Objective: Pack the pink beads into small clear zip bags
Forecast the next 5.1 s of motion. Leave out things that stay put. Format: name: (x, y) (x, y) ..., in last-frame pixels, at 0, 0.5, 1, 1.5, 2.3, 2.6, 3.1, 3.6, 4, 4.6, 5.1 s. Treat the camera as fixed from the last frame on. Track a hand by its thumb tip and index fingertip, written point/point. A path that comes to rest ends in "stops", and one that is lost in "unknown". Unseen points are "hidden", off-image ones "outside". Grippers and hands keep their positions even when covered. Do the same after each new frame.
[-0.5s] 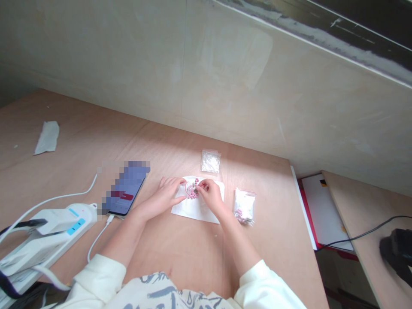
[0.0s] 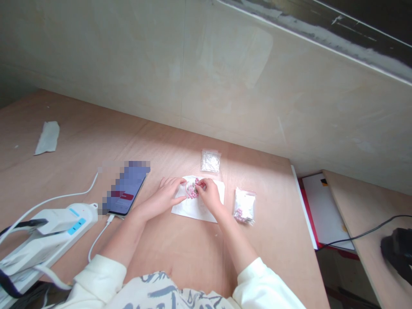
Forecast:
small clear zip bag: (182, 191) (182, 190) (182, 190) (189, 191) (200, 205) (200, 206) (197, 205) (196, 201) (199, 199) (247, 203) (246, 205)
left hand: (187, 196)/(187, 184) (187, 195)/(187, 184) (187, 196)/(187, 184) (192, 195)/(192, 182) (194, 198)/(193, 204) (197, 201)/(195, 207) (200, 200)/(199, 205) (194, 196)/(193, 202) (193, 191)/(193, 197) (182, 192)/(181, 199) (180, 195)/(181, 197)
right hand: (198, 186)/(198, 187) (197, 187)/(197, 186) (198, 186)/(197, 188) (200, 195)/(196, 196) (214, 203)/(212, 205) (212, 201)/(212, 206) (203, 201)/(206, 206) (202, 198)/(203, 202) (200, 204)/(196, 204) (253, 208)/(250, 210) (235, 189)/(236, 181)

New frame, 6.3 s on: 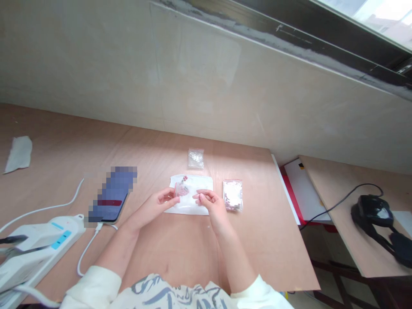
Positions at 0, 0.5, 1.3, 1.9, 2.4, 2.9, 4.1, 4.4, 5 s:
small clear zip bag: (187, 194) (183, 202) (170, 205) (166, 191) (166, 185) (170, 185) stops
left hand: (180, 198)/(181, 199) (187, 212)/(178, 214) (169, 201)/(177, 193) (169, 201)/(172, 180) (169, 191)/(170, 178) (172, 191)/(174, 179) stops
right hand: (200, 193)/(198, 192) (184, 204)/(187, 211) (179, 204)/(182, 207) (175, 183)/(176, 191) (186, 178)/(186, 178) (180, 180)/(180, 180) (183, 180)/(180, 181) (185, 182)/(181, 181) (186, 177)/(184, 176)

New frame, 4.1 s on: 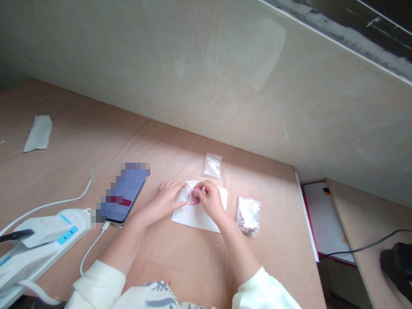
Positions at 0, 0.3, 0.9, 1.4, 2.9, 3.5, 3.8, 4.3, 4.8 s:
small clear zip bag: (184, 194) (184, 194) (184, 193) (185, 192) (184, 204) (184, 203) (186, 201) (200, 217) (202, 216)
left hand: (186, 201)/(188, 187) (186, 201)/(187, 187) (186, 201)/(188, 188) (187, 198)/(188, 186) (189, 213)/(191, 196) (188, 213)/(188, 196) (190, 211)/(192, 195) (198, 213)/(197, 212) (200, 214)/(198, 218)
right hand: (198, 190)/(195, 190) (199, 191)/(195, 190) (202, 185)/(199, 185) (194, 189)/(193, 190) (201, 207)/(200, 204) (202, 206)/(199, 205) (195, 209)/(192, 206) (214, 216)/(212, 211) (217, 216)/(215, 219)

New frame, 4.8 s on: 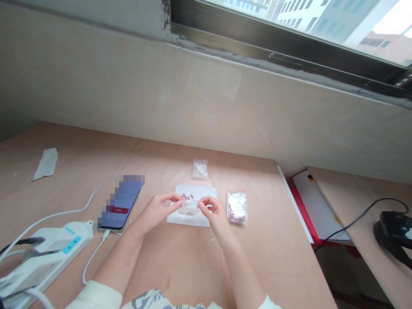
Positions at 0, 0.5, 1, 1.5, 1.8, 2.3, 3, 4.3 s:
small clear zip bag: (190, 208) (187, 208) (189, 206) (237, 206) stops
small clear zip bag: (200, 169) (200, 169) (200, 169) (200, 169) (200, 169) (199, 168) (190, 200) (183, 204)
left hand: (184, 201)/(184, 206) (187, 201)/(187, 208) (183, 197)/(183, 204) (169, 195)/(169, 197) (169, 198)/(169, 202) (166, 198)/(168, 203) (179, 204)/(181, 207) (182, 215)/(176, 221)
right hand: (201, 204)/(200, 207) (191, 200)/(191, 204) (187, 203)/(187, 206) (240, 201)/(245, 199) (235, 192)/(242, 189) (205, 173)/(200, 175) (202, 201)/(200, 206) (184, 212)/(186, 219)

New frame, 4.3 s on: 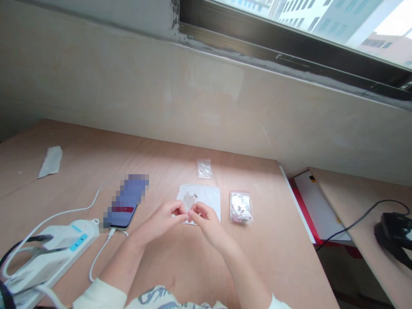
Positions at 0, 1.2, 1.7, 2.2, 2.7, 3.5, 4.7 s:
small clear zip bag: (189, 203) (175, 207) (175, 201) (175, 202) (176, 204) stops
left hand: (189, 214)/(183, 221) (177, 215)/(179, 197) (178, 211)/(176, 195) (178, 212)/(176, 196) (179, 213)/(178, 198) (178, 213)/(176, 197) (181, 212)/(181, 198)
right hand: (190, 212)/(192, 218) (194, 201)/(194, 203) (196, 196)/(195, 196) (193, 205)/(191, 204) (191, 205)/(188, 203) (188, 205)/(184, 205) (185, 205)/(184, 202)

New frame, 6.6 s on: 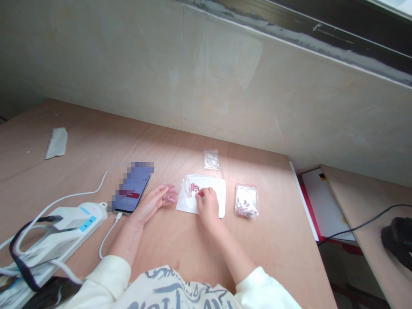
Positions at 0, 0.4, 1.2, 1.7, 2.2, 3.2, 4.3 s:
small clear zip bag: (171, 196) (172, 196) (182, 196) (198, 212) (203, 202) (206, 204) (248, 199)
left hand: (171, 188)/(174, 187) (171, 188)/(175, 187) (179, 189)/(182, 188) (196, 194)/(197, 197) (198, 194)/(198, 199) (203, 195)/(199, 202) (179, 189)/(179, 198)
right hand: (200, 195)/(198, 196) (198, 189)/(195, 187) (197, 193)/(195, 191) (210, 199)/(207, 194) (213, 197)/(212, 199) (210, 202)/(206, 207) (219, 166)/(214, 166)

